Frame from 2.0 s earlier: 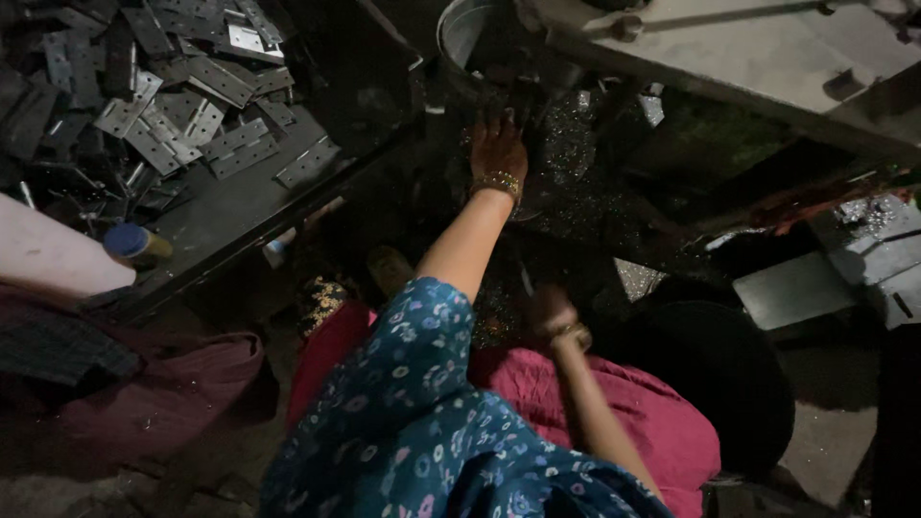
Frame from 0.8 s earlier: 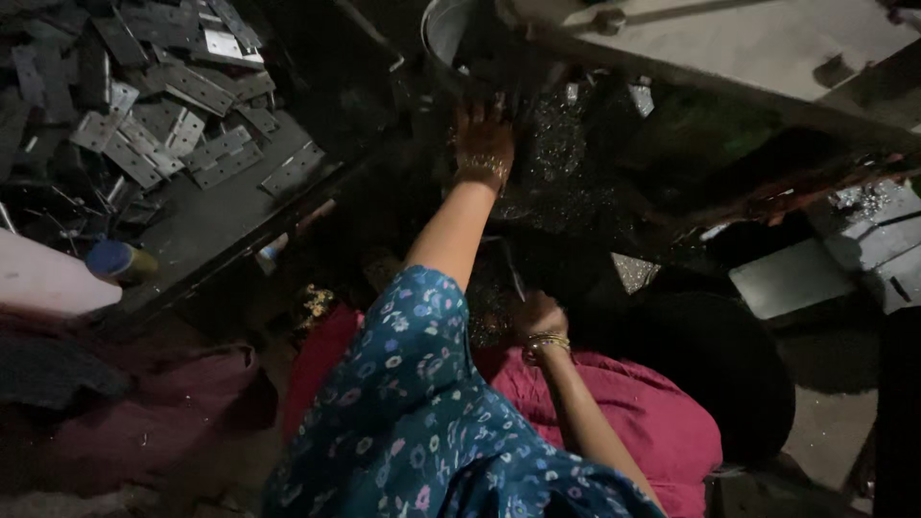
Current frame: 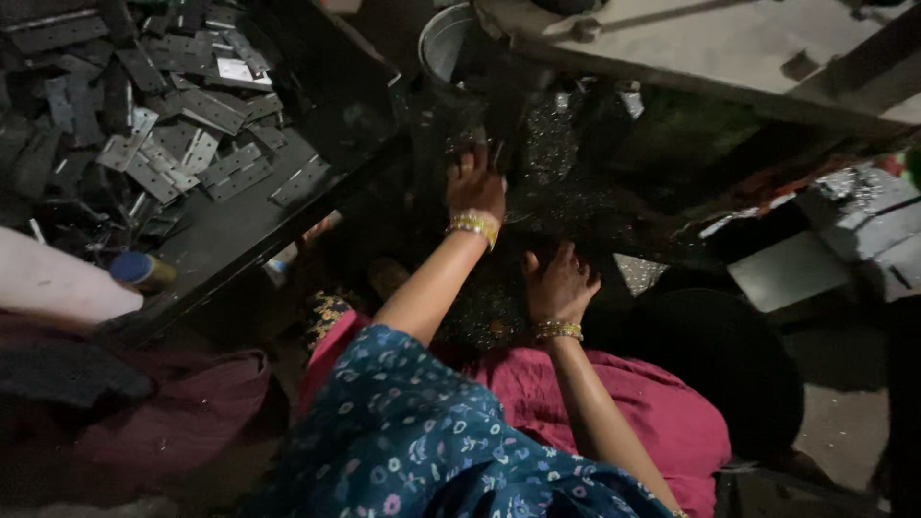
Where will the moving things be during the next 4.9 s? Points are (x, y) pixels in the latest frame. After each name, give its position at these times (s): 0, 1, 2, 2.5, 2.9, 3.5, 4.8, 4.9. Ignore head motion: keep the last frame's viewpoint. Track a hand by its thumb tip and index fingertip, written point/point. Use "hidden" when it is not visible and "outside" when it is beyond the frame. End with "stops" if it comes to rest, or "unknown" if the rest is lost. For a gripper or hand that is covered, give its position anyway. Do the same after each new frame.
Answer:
steel butt hinge: (299, 181) (299, 181) (299, 181) (303, 162) (386, 162) (492, 256) (486, 156) (485, 151)
left hand: (508, 173)/(502, 144) (502, 164)/(500, 135) (498, 154)/(491, 146) (301, 157)/(299, 151) (378, 170)/(373, 148) (511, 223)/(506, 215) (502, 180)/(495, 154) (501, 183)/(494, 163)
right hand: (528, 254)/(564, 245) (514, 295)/(524, 297) (503, 304)/(513, 297) (532, 255)/(562, 251) (486, 250)/(498, 215) (519, 255)/(517, 239) (516, 277)/(534, 294) (509, 293)/(529, 305)

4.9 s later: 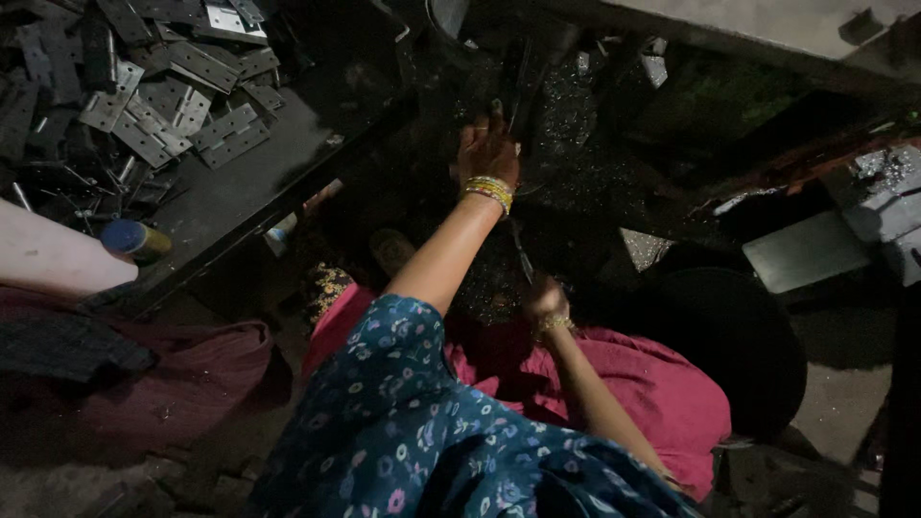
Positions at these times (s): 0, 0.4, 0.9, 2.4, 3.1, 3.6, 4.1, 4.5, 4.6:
steel butt hinge: (497, 115) hidden hidden (479, 121) (485, 124) (489, 127) (486, 107) (486, 99) (486, 98)
left hand: (512, 151)/(505, 129) (509, 130)/(510, 103) (501, 139)/(501, 109) (511, 137)/(500, 112) (511, 154)/(518, 130) (519, 154)/(513, 121) (515, 143)/(511, 113) (512, 138)/(503, 104) (511, 135)/(507, 94)
right hand: (517, 266)/(535, 279) (526, 254)/(542, 264) (519, 269)/(531, 268) (540, 204)/(569, 188) (549, 204)/(573, 195) (547, 210)/(572, 211) (515, 273)/(521, 278) (517, 271)/(526, 279) (520, 272)/(529, 281)

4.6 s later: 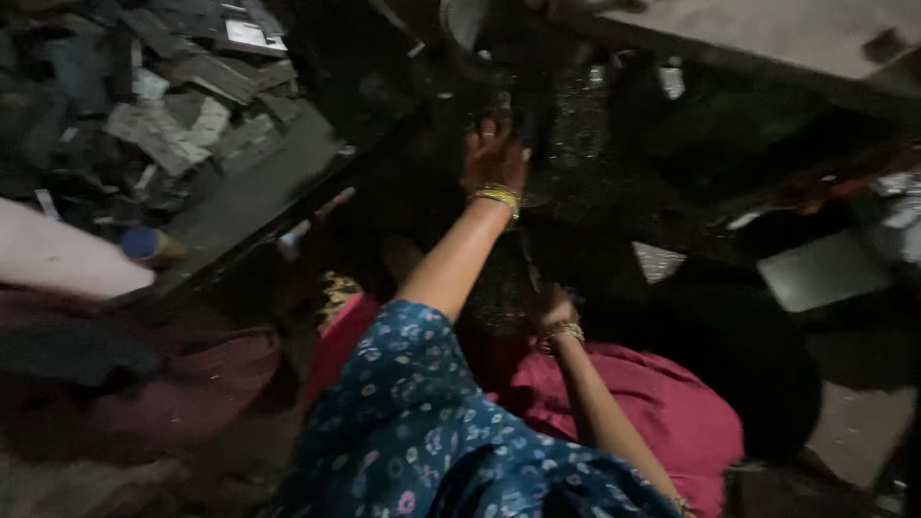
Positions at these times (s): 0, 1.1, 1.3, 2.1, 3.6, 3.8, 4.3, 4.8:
dark metal lever handle: (531, 268) (553, 262) (558, 261) (558, 261) hidden hidden (536, 268) (543, 257)
steel butt hinge: (247, 147) (247, 147) (253, 153) (277, 176) hidden (510, 156) hidden hidden
left hand: (525, 147)/(522, 106) (466, 131)/(463, 115) (327, 123)/(312, 110) (311, 181)/(295, 140) (512, 166)/(508, 144) (528, 176)/(521, 140) (522, 154)/(526, 118) (521, 135)/(523, 117)
right hand: (531, 284)/(540, 293) (540, 278)/(558, 270) (562, 230)/(594, 219) (477, 247)/(482, 230) (539, 241)/(558, 241) (538, 266)/(557, 259) (536, 286)/(551, 288) (543, 285)/(554, 288)

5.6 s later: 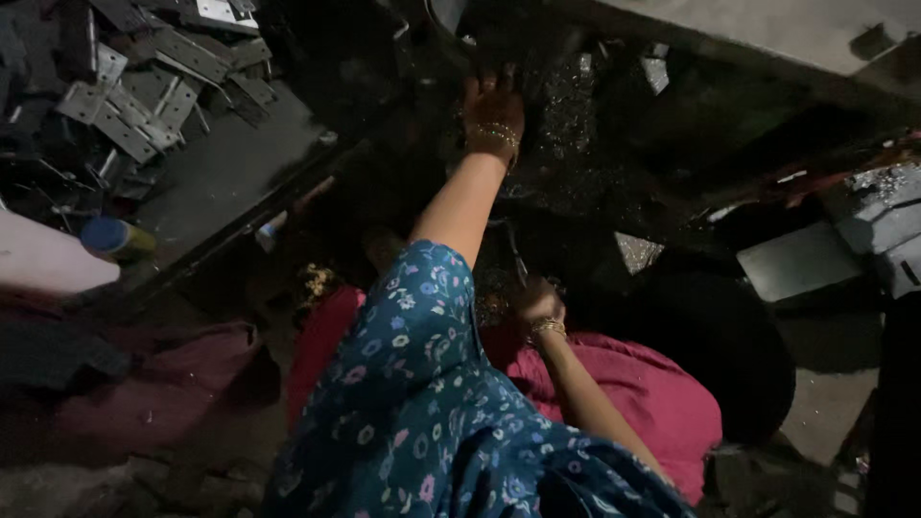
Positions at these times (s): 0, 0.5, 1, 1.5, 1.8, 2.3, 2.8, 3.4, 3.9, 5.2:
dark metal lever handle: (518, 262) (519, 258) (520, 254) (521, 250) (519, 260) (520, 258) (524, 252) (535, 246) (548, 239) (535, 241)
left hand: (509, 110)/(510, 94) (522, 140)/(530, 126) (521, 154)/(515, 124) (515, 148)/(513, 111) (509, 150)/(504, 114) (508, 119)/(512, 91) (518, 107)/(526, 68) (481, 108)/(473, 96) (273, 105)/(270, 92) (294, 146)/(280, 125)
right hand: (513, 283)/(528, 280) (559, 180)/(588, 167) (539, 216)/(566, 217) (521, 274)/(536, 274) (514, 273)/(527, 274) (515, 274)/(530, 280) (517, 277)/(527, 280) (531, 271)/(539, 256) (566, 212)/(592, 204) (545, 241)/(564, 235)

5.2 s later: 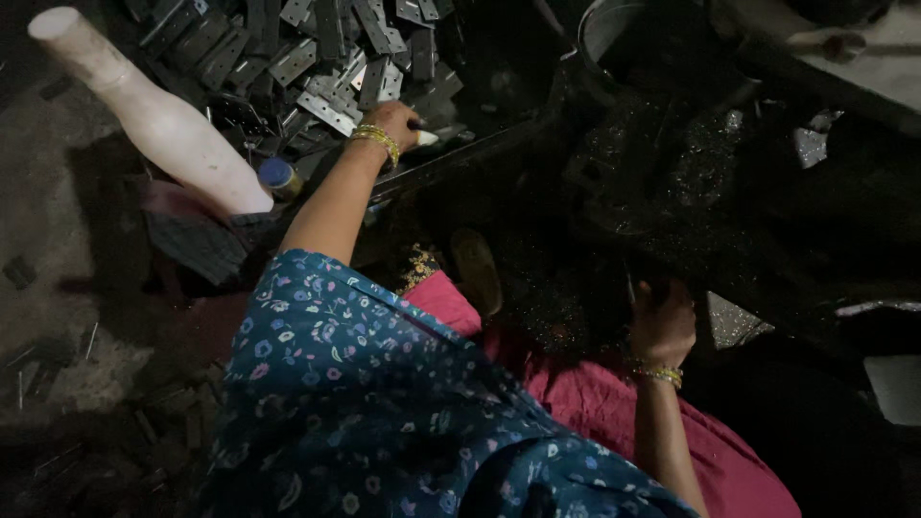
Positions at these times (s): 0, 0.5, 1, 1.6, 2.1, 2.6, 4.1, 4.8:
dark metal lever handle: (630, 285) (627, 280) (618, 284) hidden hidden (607, 296) (628, 274) (615, 279)
steel butt hinge: hidden (426, 131) (493, 118) (621, 156) (629, 143) hidden (698, 155) (645, 171)
left hand: (430, 139)/(423, 119) (402, 140)/(393, 117) (502, 133)/(504, 120) (628, 200)/(633, 170) (627, 174)/(635, 153) (646, 148)/(657, 126) (654, 181)/(668, 172) (638, 216)/(647, 188)
right hand: (641, 287)/(664, 287) (637, 284)/(658, 281) (623, 280)/(646, 278) (611, 278)/(639, 293) (606, 305)/(628, 302) (608, 306)/(623, 298) (622, 279)/(658, 276) (608, 283)/(637, 281)

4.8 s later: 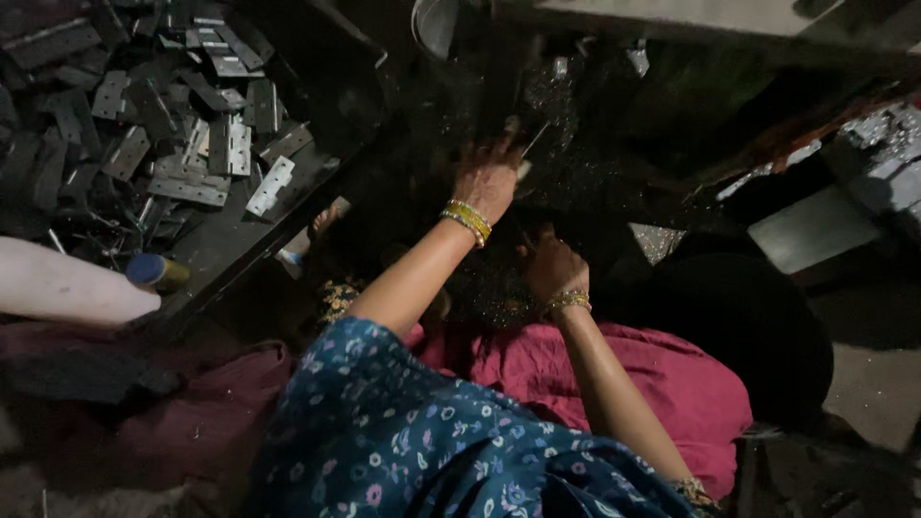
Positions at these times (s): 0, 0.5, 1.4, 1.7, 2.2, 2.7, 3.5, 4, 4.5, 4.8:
dark metal lever handle: (527, 242) (524, 244) (527, 257) (528, 248) (531, 246) (531, 263) (536, 243) (538, 249) (532, 258) hidden
steel butt hinge: (511, 137) (492, 162) (484, 132) (483, 121) (481, 101) (479, 81) hidden hidden hidden hidden
shiny steel butt hinge: (271, 187) (271, 187) (271, 187) (271, 187) (271, 187) (271, 187) (292, 183) (499, 150) (485, 129) (483, 126)
left hand: (522, 179)/(519, 151) (498, 171)/(510, 140) (502, 156)/(495, 134) (500, 150)/(498, 121) (498, 123)/(499, 105) (506, 112)/(500, 88) (285, 185)/(269, 181) (498, 177)/(510, 148) (508, 152)/(502, 116) (507, 148)/(502, 118)
right hand: (520, 248)/(545, 236) (518, 253)/(545, 237) (526, 276)/(535, 271) (526, 271)/(539, 275) (527, 275)/(541, 275) (525, 277)/(546, 274) (539, 254)/(566, 238) (537, 258)/(562, 240) (523, 266)/(548, 267) (528, 265)/(549, 267)

